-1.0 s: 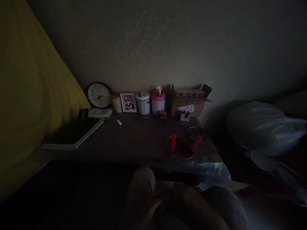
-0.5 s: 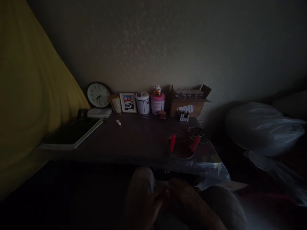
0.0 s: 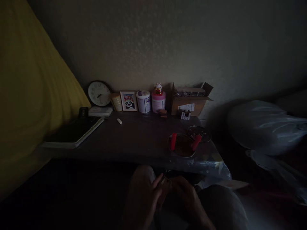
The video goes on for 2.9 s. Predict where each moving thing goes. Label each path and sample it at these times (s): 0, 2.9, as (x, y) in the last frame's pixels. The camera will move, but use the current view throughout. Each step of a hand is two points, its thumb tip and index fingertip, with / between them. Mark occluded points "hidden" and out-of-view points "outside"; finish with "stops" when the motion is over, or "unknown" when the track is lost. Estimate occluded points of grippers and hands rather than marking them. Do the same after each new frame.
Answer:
small dark object: (166, 181) (172, 176)
right hand: (172, 182)/(169, 184) (183, 185)/(177, 174)

